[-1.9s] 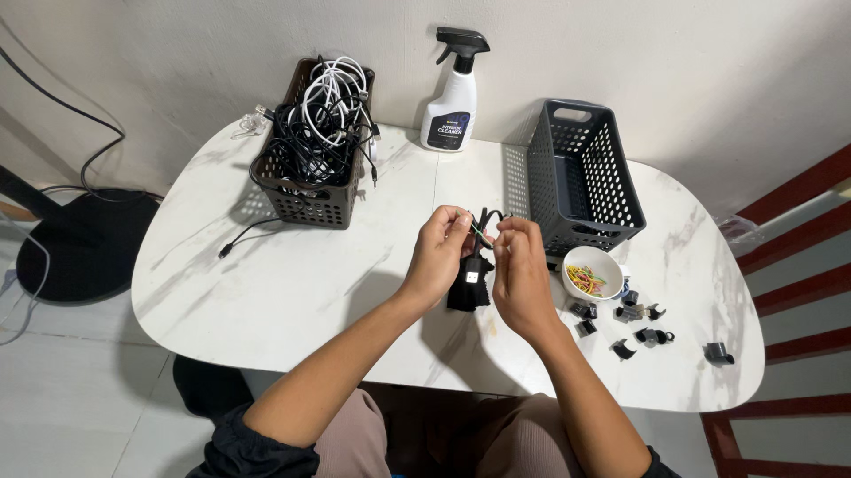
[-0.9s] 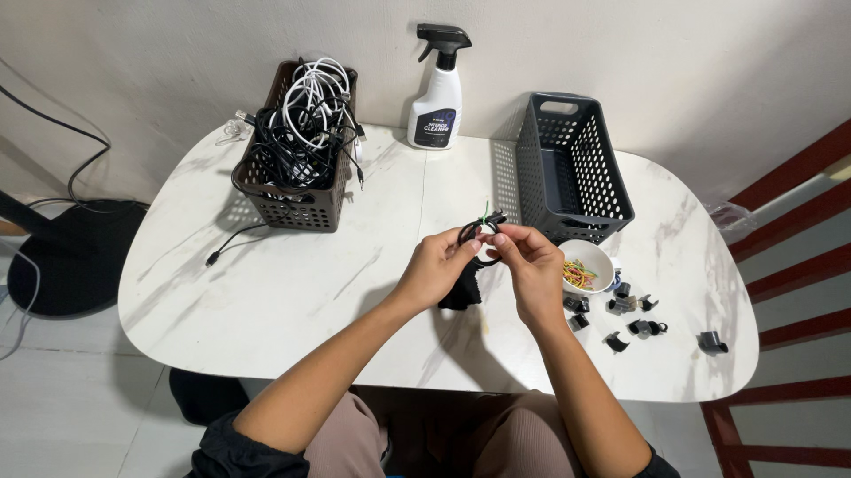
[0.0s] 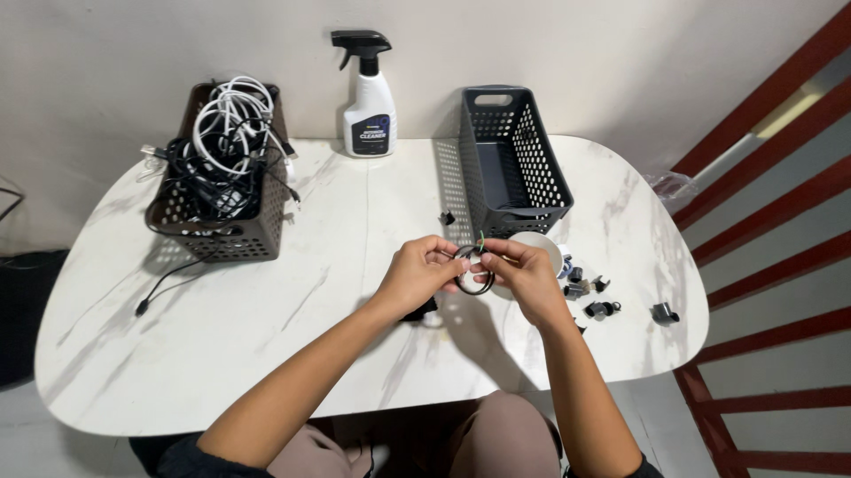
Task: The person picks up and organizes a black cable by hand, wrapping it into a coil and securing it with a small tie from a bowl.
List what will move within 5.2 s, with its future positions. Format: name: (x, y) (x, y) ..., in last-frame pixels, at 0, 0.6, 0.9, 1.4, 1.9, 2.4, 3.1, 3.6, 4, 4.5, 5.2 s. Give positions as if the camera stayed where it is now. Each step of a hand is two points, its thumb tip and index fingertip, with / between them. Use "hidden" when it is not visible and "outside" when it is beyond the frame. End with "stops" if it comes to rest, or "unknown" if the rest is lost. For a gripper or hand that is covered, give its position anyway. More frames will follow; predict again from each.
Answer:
coiled black cable with green tie: (473, 270) hidden hidden hidden (494, 203) stops
black USB cable: (165, 276) (165, 276) (165, 276) (165, 276) (165, 276) (198, 239) (246, 183) (273, 197) (267, 190) (362, 136) (410, 259)
left hand: (465, 262)/(459, 255) (535, 137)/(512, 161) (536, 144)/(532, 143) (514, 143)/(515, 139) (301, 185)/(296, 194) (228, 256)/(217, 259) (242, 206)/(238, 194) (210, 185)/(166, 175) (202, 174)/(207, 167) (284, 171)/(251, 125) (416, 265)/(411, 249)
right hand: (487, 256)/(480, 244) (511, 166)/(522, 162) (493, 172)/(502, 170) (495, 164)/(502, 167) (352, 156)/(349, 149) (235, 240)/(218, 218) (271, 180)/(255, 173) (257, 196)/(250, 186) (241, 189)/(239, 179) (357, 122)/(349, 135) (420, 258)/(411, 233)

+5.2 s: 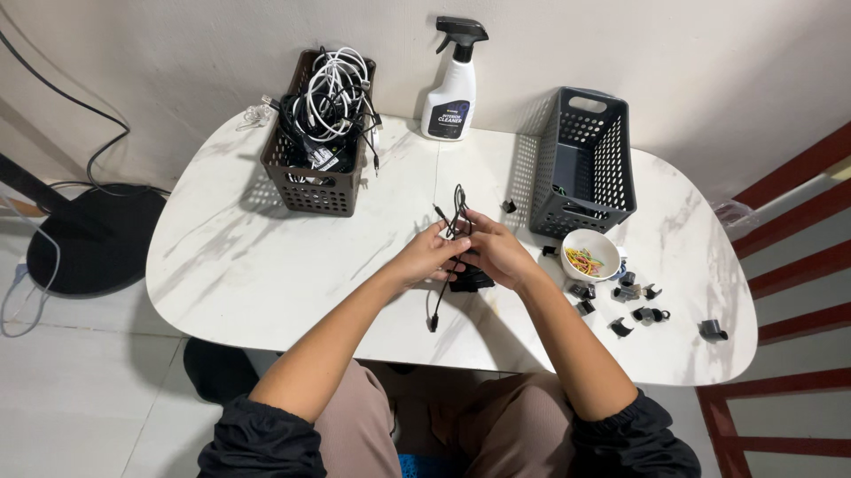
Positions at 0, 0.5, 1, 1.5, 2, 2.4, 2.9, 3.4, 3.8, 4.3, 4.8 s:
black USB cable: (455, 236) (434, 233) (442, 241) (445, 206) (426, 212) (427, 210) (424, 219) (423, 208) (420, 200) (433, 200) (435, 212)
black cloth: (469, 275) (468, 262) (507, 203) (448, 240) (445, 253) (462, 244) (468, 234) (463, 240) (460, 239) (460, 248) (471, 228)
left hand: (463, 241)/(458, 227) (427, 226)/(436, 222) (418, 218)/(423, 219) (447, 217)/(452, 210) (436, 202)/(442, 203) (441, 208)/(454, 210) (439, 204)/(450, 204) (447, 209)/(454, 215) (447, 213)/(459, 213) (448, 217)/(463, 215) (464, 247)/(471, 251)
right hand: (468, 236)/(461, 211) (492, 257)/(490, 238) (521, 204)/(520, 203) (457, 226)/(444, 216) (441, 239)/(435, 255) (459, 230)/(451, 243) (465, 218)/(452, 224) (464, 229)/(452, 235) (458, 227)/(447, 232) (457, 231)/(450, 240) (464, 221)/(451, 224)

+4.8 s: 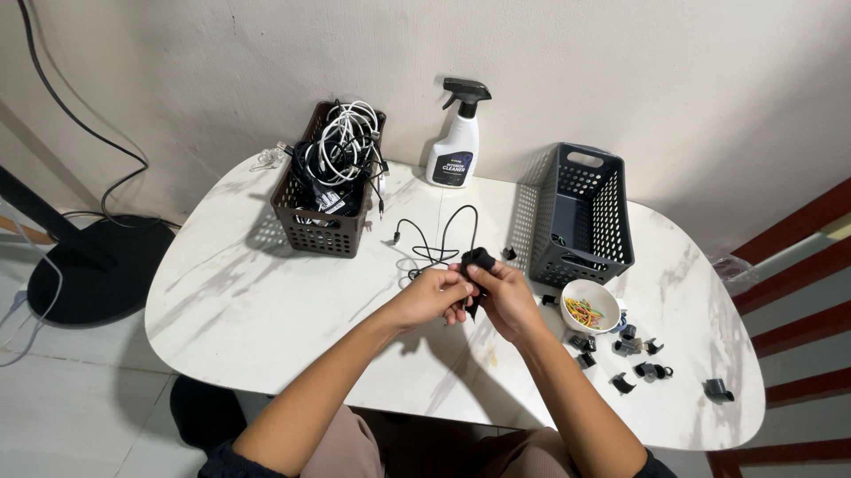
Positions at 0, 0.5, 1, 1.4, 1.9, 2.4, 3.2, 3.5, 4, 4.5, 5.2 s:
black USB cable: (441, 254) (463, 258) (468, 242) (469, 245) (463, 264) (465, 256) (466, 254) (463, 264) (462, 274) (462, 281) (458, 282)
black cloth: (476, 274) (495, 266) (471, 264) (476, 267) (464, 260) (483, 257) (480, 264) (482, 260) (471, 272) (491, 264) (473, 267)
left hand: (469, 290)/(475, 295) (469, 286)/(477, 292) (465, 276)/(473, 282) (468, 280)/(473, 287) (455, 271)/(465, 269) (470, 271)/(471, 261) (472, 280)/(470, 270) (472, 288)/(476, 284) (472, 288)/(481, 291) (452, 270)/(458, 276) (443, 242)/(448, 251)
right hand: (470, 265)/(456, 267) (502, 253)/(485, 255) (464, 261)/(447, 260) (467, 258)/(451, 261) (464, 268)/(453, 268) (482, 252)/(472, 255) (478, 262)/(483, 253) (476, 269)/(479, 253) (468, 270)/(462, 260) (487, 255)/(481, 253) (482, 268)/(475, 258)

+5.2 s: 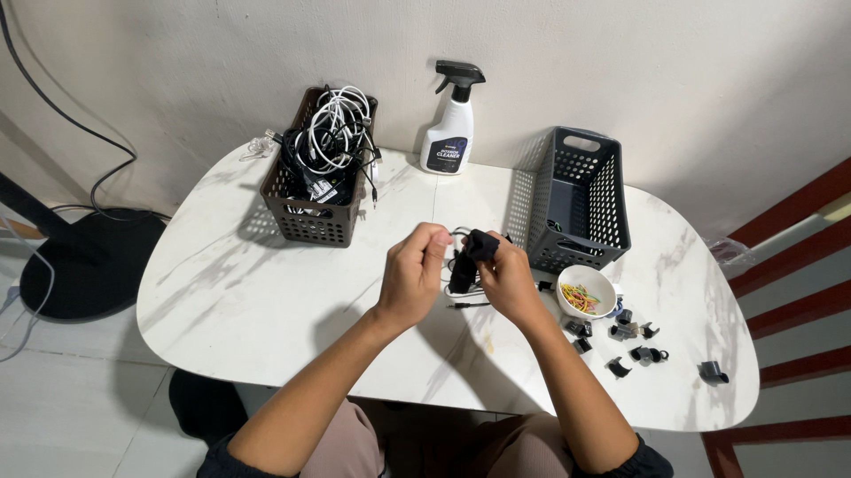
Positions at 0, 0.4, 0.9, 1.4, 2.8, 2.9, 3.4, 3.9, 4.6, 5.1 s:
black USB cable: (455, 272) (428, 308) (428, 303) (466, 255) (475, 283) (475, 285) (468, 284) (469, 285) (464, 289) (474, 288)
black cloth: (471, 258) (470, 261) (459, 290) (497, 246) (505, 246) (504, 249) (505, 243) (480, 239) (480, 241) (502, 229)
left hand: (440, 232)/(444, 242) (406, 215)/(420, 228) (394, 209)/(413, 208) (380, 216)/(393, 206) (468, 252)/(468, 233) (473, 264)/(475, 249) (442, 232)/(434, 251) (462, 246)/(463, 256) (463, 249)/(464, 243) (477, 264)/(475, 261)
right hand: (479, 258)/(472, 248) (468, 264)/(455, 248) (461, 300)/(439, 293) (504, 246)/(502, 241) (500, 252)/(505, 233) (498, 251)/(505, 234) (512, 248)/(507, 229) (479, 249)/(467, 235) (475, 249)/(464, 233) (512, 228)/(504, 215)

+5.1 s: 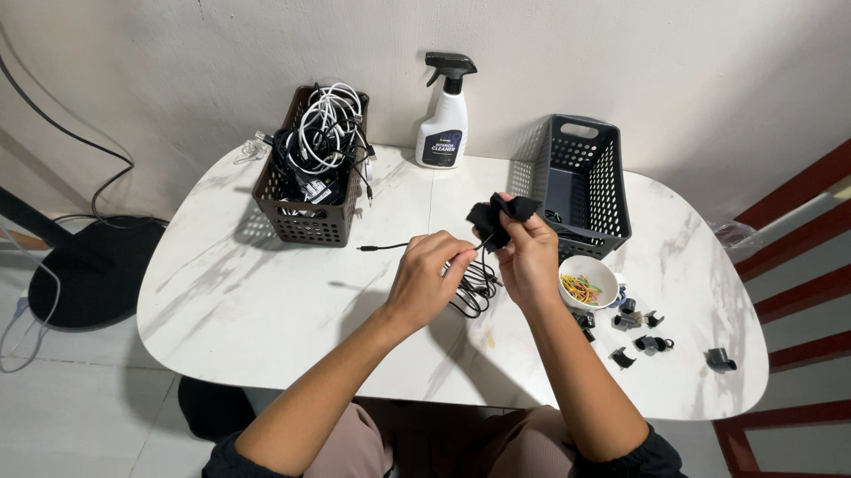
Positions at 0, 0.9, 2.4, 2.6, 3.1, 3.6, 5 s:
black cloth: (497, 219) (464, 238) (549, 254) (552, 254) (547, 250) (469, 230) (475, 237)
left hand: (471, 255)/(470, 252) (468, 261)/(466, 259) (533, 255)/(532, 261) (538, 257)/(536, 263) (526, 249)/(525, 260) (458, 215)/(463, 213) (450, 234)/(453, 231)
right hand: (507, 217)/(499, 204) (466, 244)/(456, 231) (572, 248)/(566, 235) (575, 250)/(568, 238) (578, 236)/(570, 224) (470, 235)/(468, 231) (479, 244)/(477, 248)

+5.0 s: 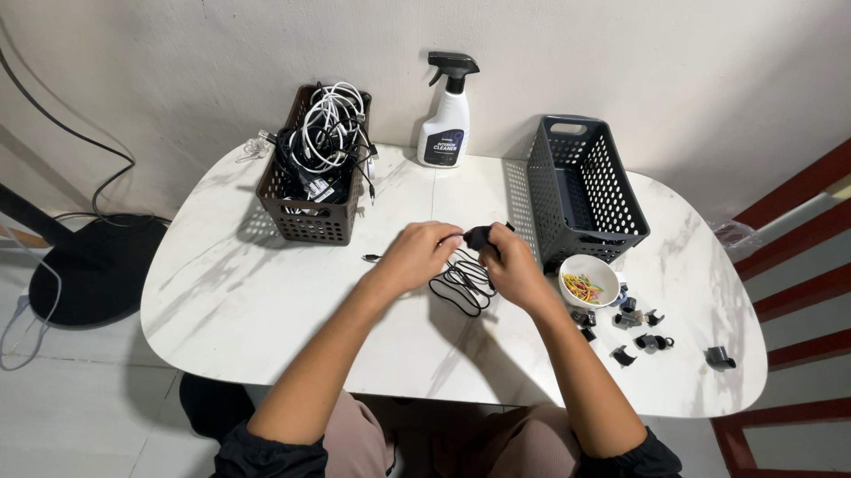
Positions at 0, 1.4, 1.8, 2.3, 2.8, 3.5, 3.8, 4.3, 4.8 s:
black USB cable: (461, 280) (465, 283) (468, 287) (459, 293) stops
black cloth: (480, 239) (517, 239) (493, 249) (492, 235) (482, 234) (485, 255) (498, 258) (496, 256) (479, 243)
left hand: (456, 235)/(458, 232) (467, 241)/(464, 246) (475, 244)/(465, 254) (476, 241)/(483, 245) (475, 244)/(482, 245) (479, 253)/(481, 246) stops
right hand: (484, 246)/(482, 250) (538, 220)/(513, 212) (494, 230)/(486, 238) (500, 226)/(496, 210) (492, 233)/(490, 222) (494, 226)/(486, 219) (505, 227)/(498, 224) (509, 227)/(500, 221) (485, 247)/(485, 224)

